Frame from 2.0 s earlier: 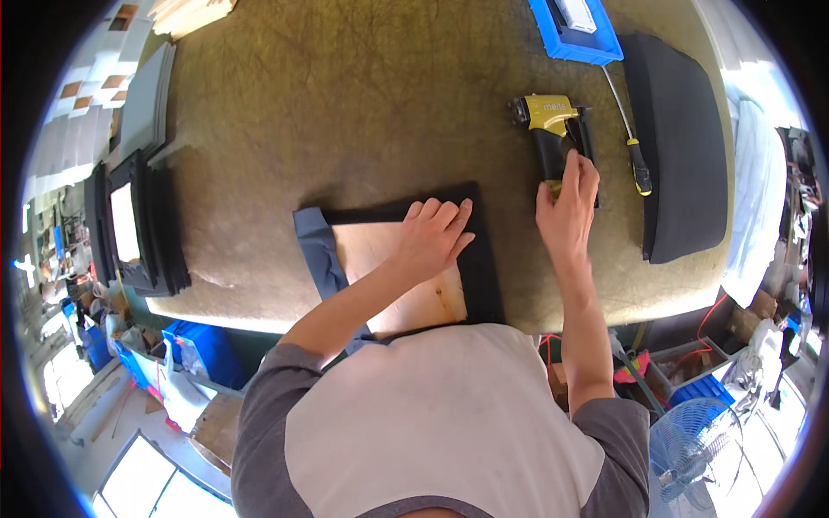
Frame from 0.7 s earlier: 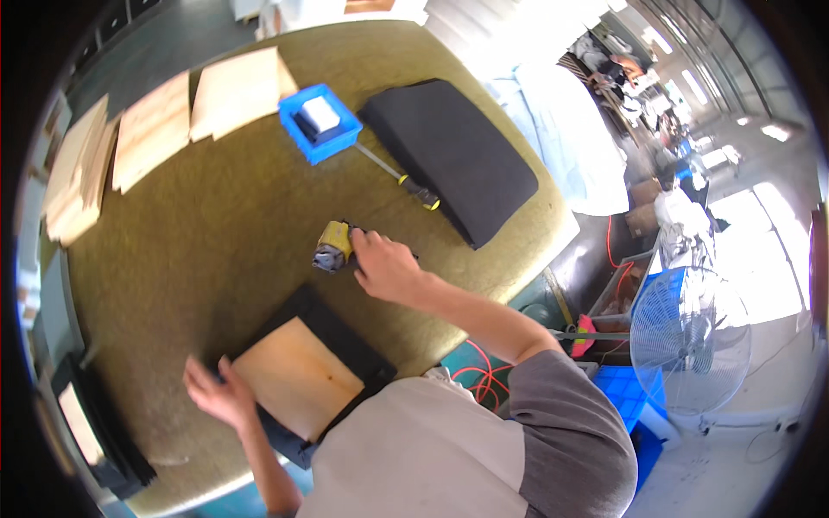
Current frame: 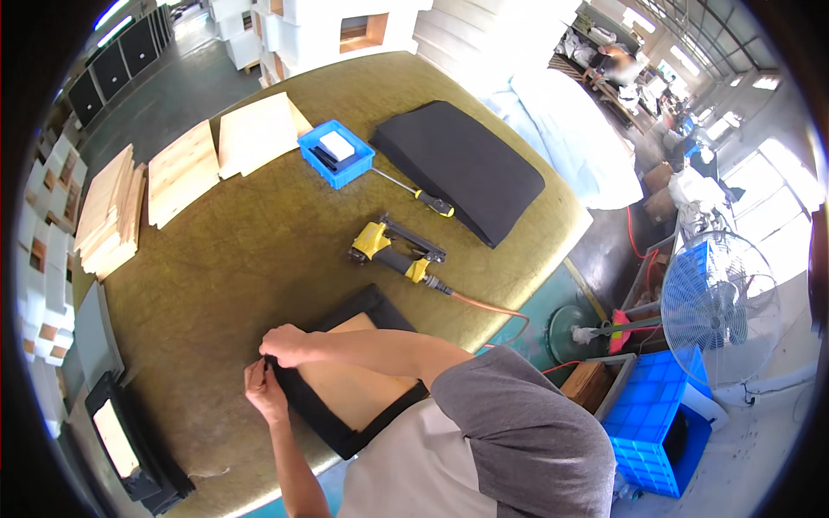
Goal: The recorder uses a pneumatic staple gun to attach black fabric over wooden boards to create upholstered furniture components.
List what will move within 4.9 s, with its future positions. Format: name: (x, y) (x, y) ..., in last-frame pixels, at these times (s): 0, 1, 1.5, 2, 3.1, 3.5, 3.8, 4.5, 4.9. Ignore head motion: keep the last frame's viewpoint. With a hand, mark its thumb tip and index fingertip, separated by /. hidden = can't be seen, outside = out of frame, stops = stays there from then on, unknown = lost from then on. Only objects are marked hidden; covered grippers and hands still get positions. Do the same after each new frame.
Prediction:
yellow pneumatic staple gun: (395, 253) (395, 253) (395, 253) (409, 237) (308, 355) (383, 324) (390, 334) (397, 292) (356, 314)
left hand: (267, 367)/(264, 359) (298, 386)/(291, 377) (298, 398)/(288, 377) (316, 391)/(302, 376) (328, 396)/(314, 380) (318, 374)/(301, 354) (338, 335)/(332, 318) (367, 363)/(345, 342) (366, 360)/(349, 344)
right hand: (279, 359)/(273, 357) (289, 384)/(289, 378) (316, 394)/(313, 390) (408, 252)/(409, 226) (320, 366)/(326, 363) (400, 344)/(397, 332) (404, 348)/(396, 336) (401, 309)/(400, 306) (363, 326)/(368, 325)

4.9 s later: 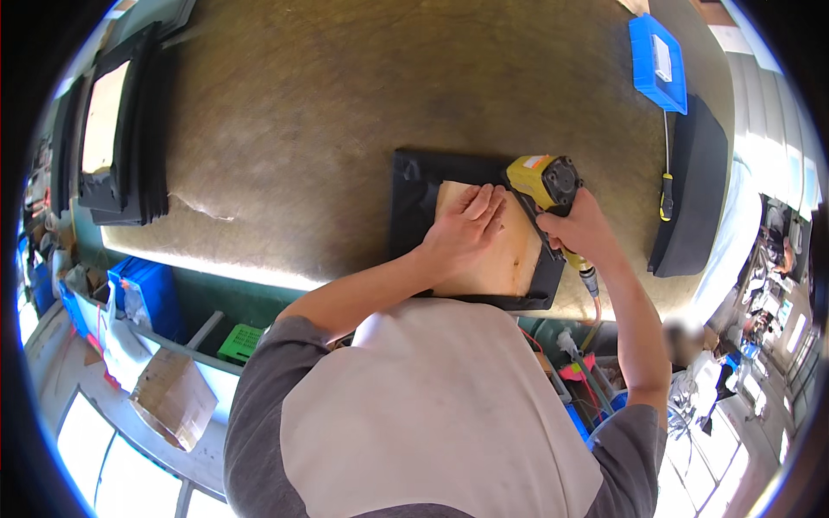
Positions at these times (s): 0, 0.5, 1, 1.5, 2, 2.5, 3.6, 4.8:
yellow pneumatic staple gun: (549, 201) (516, 180) (482, 195) (461, 224) (615, 255) (618, 279) (583, 238) (546, 247)
board wrapped in black fabric: (479, 234) (483, 226) (480, 217) (486, 207) (481, 208) (463, 209) (475, 143) (475, 143)
left hand: (495, 231)/(499, 203) (474, 279)/(481, 253) (460, 269)/(431, 242) (460, 264)/(446, 248) (431, 299)/(422, 261) (388, 306)/(403, 285) (565, 266)/(574, 270) (543, 272)/(534, 241)
right hand: (544, 218)/(543, 217) (515, 205)/(519, 204) (480, 214)/(486, 217) (470, 246)/(481, 237) (601, 267)/(604, 264) (604, 285)/(603, 289) (590, 192)/(591, 187) (626, 42)/(622, 40)

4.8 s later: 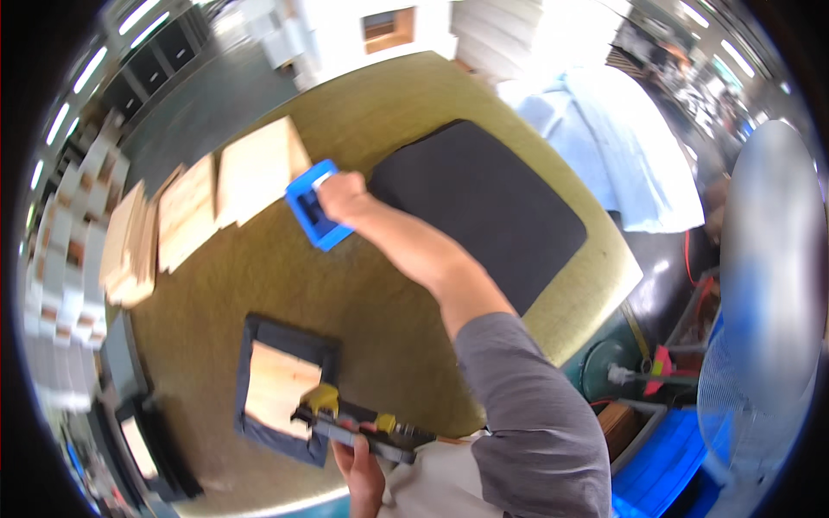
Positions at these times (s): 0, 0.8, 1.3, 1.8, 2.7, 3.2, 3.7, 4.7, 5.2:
yellow pneumatic staple gun: (347, 423) (376, 387) (372, 404) (375, 377) (273, 385) (274, 392) (302, 409) (332, 357) (377, 334)
board wrapped in black fabric: (284, 388) (284, 388) (284, 388) (284, 388) (294, 374) (297, 374) (295, 379) (299, 424) (291, 432)
strip of staples: hidden (351, 368) (356, 407) hidden hidden hidden hidden hidden hidden
left hand: (366, 438)/(349, 422) (418, 400)/(400, 400) (434, 411)/(405, 406) (394, 433)/(375, 410) (355, 412)/(308, 413) (357, 409)/(323, 406) (360, 428)/(330, 420) (320, 388)/(293, 387) (304, 443)/(278, 446)
right hand: (332, 201)/(334, 200) (337, 342)/(345, 327) (360, 401)/(358, 382) (378, 328)/(375, 352) (279, 393)/(280, 389) (284, 395)/(286, 386) (314, 409)/(309, 398) (344, 364)/(348, 356) (387, 345)/(375, 322)

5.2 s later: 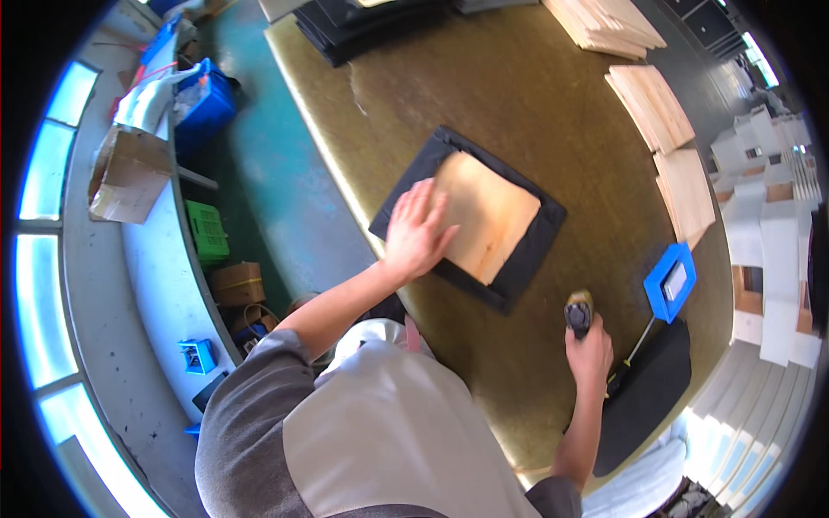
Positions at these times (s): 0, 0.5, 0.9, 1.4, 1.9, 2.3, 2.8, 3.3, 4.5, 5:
yellow pneumatic staple gun: (580, 321) (587, 344) stops
board wrapped in black fabric: (473, 219) (479, 220) (492, 243) (472, 59) (373, 9) outside stops
black fabric sheet: (644, 395) (644, 395) (644, 395) (644, 395) (644, 395) (644, 395) (643, 407) (656, 410) (677, 330) (662, 234)
left hand: (453, 229)/(442, 194) (403, 253)/(412, 209) (395, 272)/(426, 250) (432, 8)/(435, 24) outside (385, 39)/(393, 22) (524, 271)/(541, 268) (593, 392)/(588, 387) (676, 244)/(679, 255) (634, 145)/(636, 152)
right hand: (572, 332)/(589, 318) (536, 286)/(530, 282) (540, 299)/(552, 311) (648, 254)/(620, 258) (556, 246)/(545, 246) (610, 386)/(609, 387) (603, 417)/(599, 421) (613, 401)/(602, 413) (616, 264)/(665, 278) (604, 237)/(658, 205)

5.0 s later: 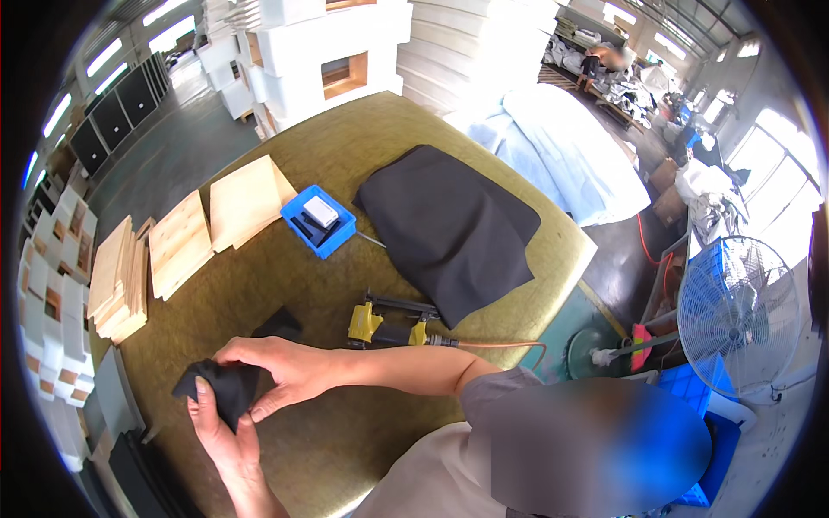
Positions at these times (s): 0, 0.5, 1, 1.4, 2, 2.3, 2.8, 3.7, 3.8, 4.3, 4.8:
black fabric sheet: (233, 376) (227, 364) (185, 315) (232, 385) (276, 394) (291, 382) (297, 384) (301, 389) (300, 388) (300, 384) (290, 400)
plain wooden board: (246, 201) (246, 201) (246, 201) (246, 201) (246, 201) (246, 201) (246, 201) (255, 188) (250, 166) (263, 148) (279, 330)
left hand: (190, 379)/(196, 366) (161, 369)/(168, 358) (106, 331)/(109, 325) (248, 458)/(250, 457) (342, 419)/(327, 407) (401, 393)/(380, 370) (418, 398)/(401, 379) (422, 405)/(404, 384) (424, 404)/(407, 385) (420, 396)/(402, 376) (433, 393)/(412, 373)
right hand: (258, 419)/(219, 369) (232, 329)/(223, 317) (197, 281)/(192, 260) (310, 355)/(301, 354) (381, 395)/(370, 392) (388, 328)/(363, 321) (290, 207)/(290, 193) (288, 165)/(296, 165) (271, 134)/(279, 134) (276, 115)/(284, 108) (359, 294)/(356, 295)

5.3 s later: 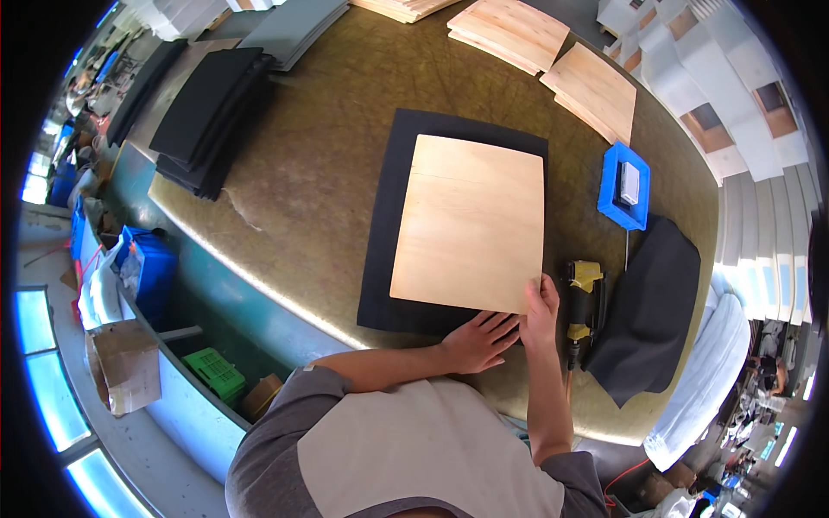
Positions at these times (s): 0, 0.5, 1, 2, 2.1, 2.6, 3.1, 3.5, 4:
yellow pneumatic staple gun: (584, 300) (584, 300) (584, 300) (584, 300) (584, 300) (584, 300) (637, 266) (560, 119) (507, 133)
plain wooden board: (471, 223) (466, 221) (465, 223) (463, 227) (461, 227) (458, 245) (449, 237) (459, 245) (463, 238)
left hand: (503, 363)/(517, 334) (503, 366)/(515, 339) (499, 364)/(509, 347) (503, 217)/(508, 198) (500, 220)/(505, 201) (501, 218)/(498, 205) (485, 205)/(486, 195) (506, 219)/(506, 203) (500, 214)/(501, 192)
right hand: (532, 280)/(526, 275) (523, 275)/(516, 271) (518, 276)/(518, 283) (524, 151)/(526, 140) (526, 162)/(528, 153) (545, 236)/(544, 220) (566, 292)/(582, 277) (559, 217)/(562, 221) (541, 219)/(542, 220)

